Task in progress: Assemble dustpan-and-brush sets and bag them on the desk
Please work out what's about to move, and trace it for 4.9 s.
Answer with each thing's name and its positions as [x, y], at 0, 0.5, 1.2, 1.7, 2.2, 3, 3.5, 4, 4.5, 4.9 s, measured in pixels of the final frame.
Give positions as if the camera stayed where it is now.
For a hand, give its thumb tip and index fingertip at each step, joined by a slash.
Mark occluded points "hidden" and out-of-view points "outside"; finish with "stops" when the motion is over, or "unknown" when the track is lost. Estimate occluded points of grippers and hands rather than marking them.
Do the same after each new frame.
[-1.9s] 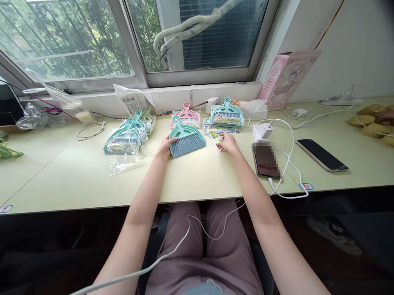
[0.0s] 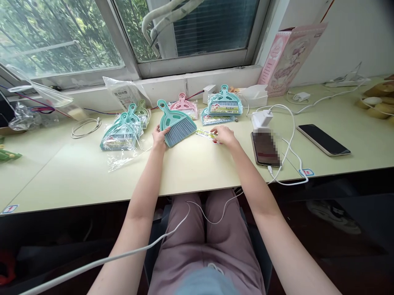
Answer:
teal dustpan-and-brush set: [176, 126] [180, 128] [183, 129] [183, 125] [179, 119] [187, 120] [188, 123] [194, 126] stops
colorful paper label card: [208, 135] [211, 133] [204, 118] [205, 117] [203, 120] [195, 128] [196, 129] [199, 135] stops
left hand: [171, 127]/[164, 123] [173, 129]/[167, 127] [175, 130]/[173, 130] [177, 129]/[175, 127] [173, 126]/[170, 122] [187, 130]/[178, 119] [190, 136]/[180, 122] [192, 139]/[188, 126] stops
right hand: [214, 141]/[210, 133] [213, 142]/[213, 136] [207, 117]/[207, 121] [206, 126]/[208, 122] [204, 124]/[207, 125] [196, 131]/[200, 134] [198, 133]/[203, 136] [206, 123]/[210, 119] [208, 125]/[209, 124] [198, 130]/[202, 127]

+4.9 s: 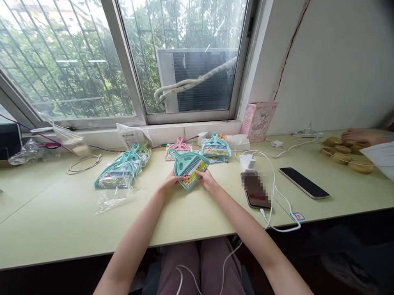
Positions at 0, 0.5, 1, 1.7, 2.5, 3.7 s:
teal dustpan-and-brush set: [190, 167] [191, 165] [193, 165] [202, 160] [203, 161] [189, 173]
colorful paper label card: [195, 174] [195, 171] [197, 172] [206, 167] [206, 167] [195, 176]
clear plastic bag: [115, 192] [115, 192] [115, 192] [120, 188] [169, 166] [165, 163]
left hand: [188, 177]/[185, 166] [189, 176]/[187, 166] [190, 176]/[187, 167] [148, 171]/[145, 161] [183, 174]/[187, 167] [159, 165]/[161, 166]
right hand: [195, 168]/[198, 166] [195, 169]/[199, 165] [197, 169]/[198, 165] [206, 165]/[208, 160] [206, 167]/[208, 163] [195, 174]/[198, 169]

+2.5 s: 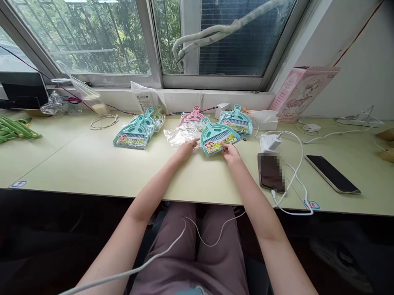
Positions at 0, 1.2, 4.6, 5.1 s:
teal dustpan-and-brush set: [218, 137] [202, 147] [181, 155] [181, 155]
colorful paper label card: [220, 143] [208, 151] [194, 156] [194, 156]
left hand: [196, 147]/[201, 140] [173, 135]/[174, 136] unknown
right hand: [221, 143]/[224, 140] [208, 149]/[212, 144] [193, 152]/[192, 149] [193, 152]/[193, 149]

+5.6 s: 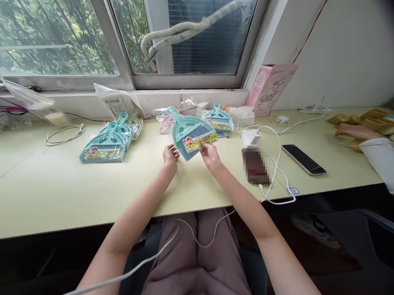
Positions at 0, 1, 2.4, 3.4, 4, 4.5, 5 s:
teal dustpan-and-brush set: [192, 135] [197, 131] [198, 128] [196, 129] [200, 132] [206, 128] [206, 125]
colorful paper label card: [199, 142] [202, 140] [205, 139] [202, 138] [205, 140] [214, 136] [215, 133]
clear plastic bag: [182, 123] [186, 118] [188, 116] [188, 116] [195, 122] [204, 122] [203, 117]
left hand: [169, 142]/[176, 142] [177, 138]/[178, 146] [192, 140]/[179, 131] [196, 147]/[180, 134] [187, 142]/[185, 139] [190, 147]/[191, 156] [191, 147]/[187, 144]
right hand: [198, 137]/[200, 134] [204, 134]/[206, 131] [205, 133]/[206, 129] [204, 133]/[206, 129] [206, 136]/[211, 129] [212, 134]/[216, 127] [212, 132]/[216, 126]

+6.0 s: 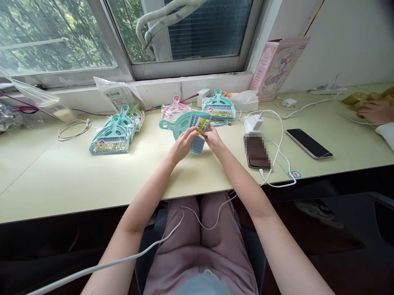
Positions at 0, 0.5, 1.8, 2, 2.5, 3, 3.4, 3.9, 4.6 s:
teal dustpan-and-brush set: [190, 129] [189, 130] [193, 125] [192, 139] [191, 146] [194, 147] [193, 147] [189, 149] [200, 132]
colorful paper label card: [202, 128] [200, 135] [204, 131] [200, 141] [199, 144] [201, 145] [201, 146] [198, 146] [209, 135]
clear plastic bag: [185, 129] [185, 131] [188, 127] [188, 143] [187, 151] [191, 151] [191, 152] [186, 150] [197, 133]
left hand: [191, 138]/[199, 135] [200, 143]/[200, 134] [195, 139]/[198, 137] [178, 124]/[176, 117] [182, 129]/[182, 133] [184, 131]/[184, 135] [186, 131]/[185, 135] [184, 128]/[187, 125] [164, 119]/[178, 123]
right hand: [198, 129]/[202, 123] [199, 131]/[201, 124] [200, 126]/[205, 123] [198, 136]/[198, 129] [194, 139]/[191, 133] [191, 132]/[193, 129] [190, 134]/[192, 131] [190, 130]/[192, 127] [212, 119]/[211, 121]

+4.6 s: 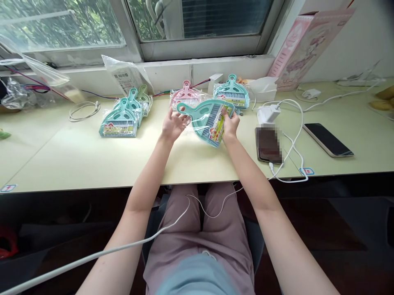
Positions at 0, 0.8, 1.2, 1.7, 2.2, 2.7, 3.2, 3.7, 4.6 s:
teal dustpan-and-brush set: [209, 121] [220, 110] [224, 112] [228, 111] [224, 111] [213, 113] [205, 109] [206, 109] [215, 105]
colorful paper label card: [219, 125] [225, 123] [228, 123] [231, 123] [227, 123] [216, 123] [209, 117] [209, 116] [217, 113]
clear plastic bag: [206, 121] [219, 108] [225, 111] [228, 110] [224, 109] [213, 110] [205, 107] [206, 108] [215, 103]
right hand: [223, 108]/[221, 110] [233, 106]/[227, 111] [241, 110]/[235, 114] [244, 114]/[239, 116] unknown

